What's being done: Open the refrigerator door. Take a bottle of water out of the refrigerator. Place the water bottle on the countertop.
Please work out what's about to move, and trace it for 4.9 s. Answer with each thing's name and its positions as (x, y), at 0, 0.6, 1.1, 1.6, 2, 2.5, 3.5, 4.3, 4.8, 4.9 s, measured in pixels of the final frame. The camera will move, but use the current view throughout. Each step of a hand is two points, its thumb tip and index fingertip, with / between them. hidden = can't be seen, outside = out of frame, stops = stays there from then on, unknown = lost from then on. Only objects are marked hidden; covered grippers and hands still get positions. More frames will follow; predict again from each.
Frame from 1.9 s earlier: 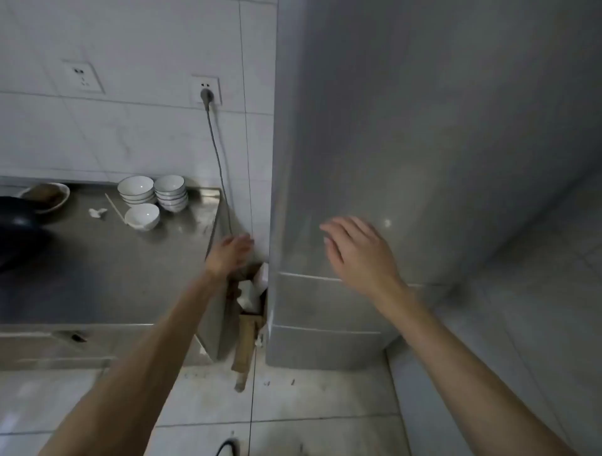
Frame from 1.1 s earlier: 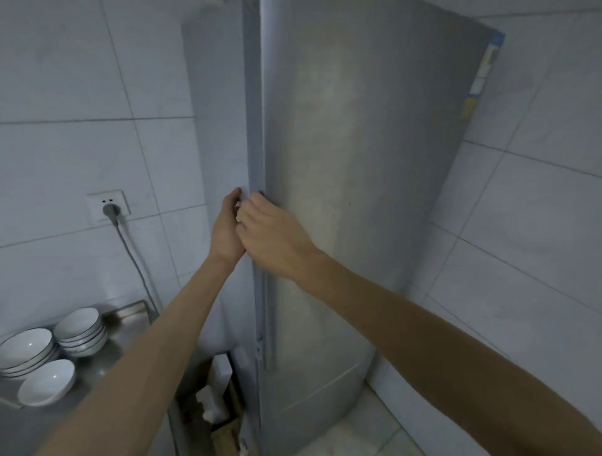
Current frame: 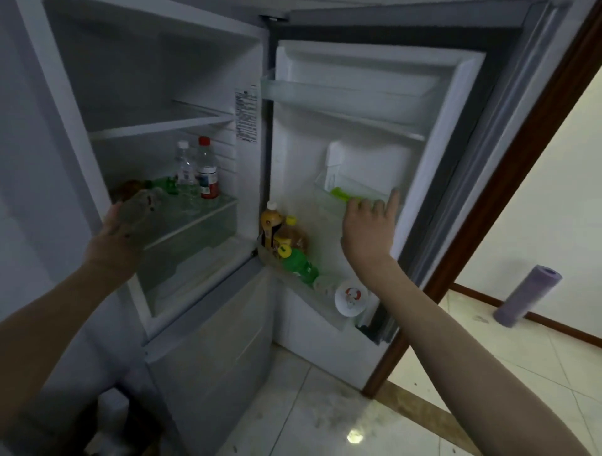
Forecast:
silver upper refrigerator door: (376, 179) (379, 159) (370, 156) (338, 169) (338, 169) (338, 169) hidden hidden hidden hidden
clear water bottle with white cap: (186, 175) (186, 175) (186, 175) (186, 175) (186, 175) (180, 173) outside hidden hidden hidden
left hand: (127, 256)/(129, 252) (110, 267)/(120, 263) (116, 271)/(112, 274) (191, 281)/(191, 282) (199, 187)/(174, 183) (197, 177)/(175, 174) outside unknown
right hand: (359, 231)/(361, 222) (387, 183)/(402, 189) (391, 180)/(402, 179) (297, 324)/(296, 331) (284, 332)/(284, 338) (283, 344)/(283, 350) outside unknown

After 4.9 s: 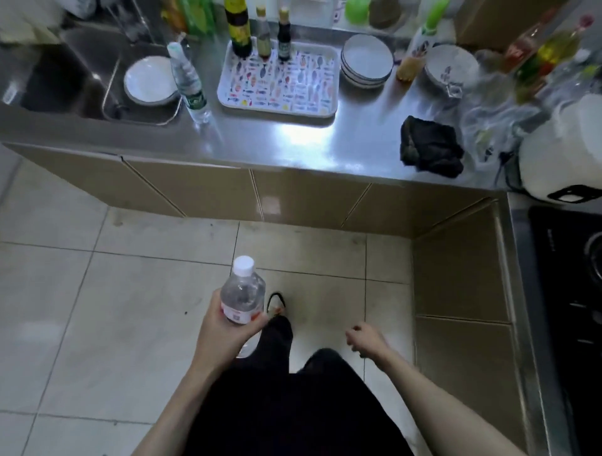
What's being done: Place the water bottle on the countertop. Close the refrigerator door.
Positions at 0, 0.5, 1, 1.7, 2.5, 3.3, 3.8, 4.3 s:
clear water bottle with white cap: (243, 303) (254, 114) (222, 98) (224, 104) hidden hidden hidden hidden
left hand: (269, 318)/(248, 291) (270, 124)/(253, 107) (238, 95)/(220, 87) (230, 146)/(222, 145) (387, 287)/(380, 289) outside outside outside
right hand: (352, 336)/(350, 340) (347, 227)/(345, 228) (305, 145)/(305, 147) (307, 175)/(302, 177) (284, 389)/(282, 385) outside outside outside

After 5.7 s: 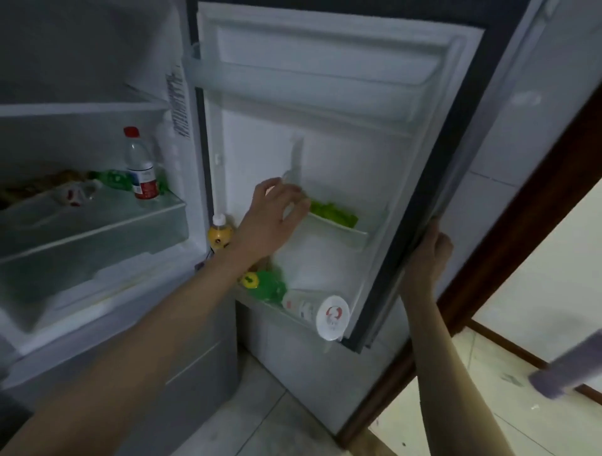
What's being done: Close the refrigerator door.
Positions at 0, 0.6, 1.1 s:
silver upper refrigerator door: (334, 174) (125, 170) (66, 149)
left hand: (302, 205)/(304, 202) outside outside
right hand: (433, 224)/(419, 237) outside/(33, 249) outside

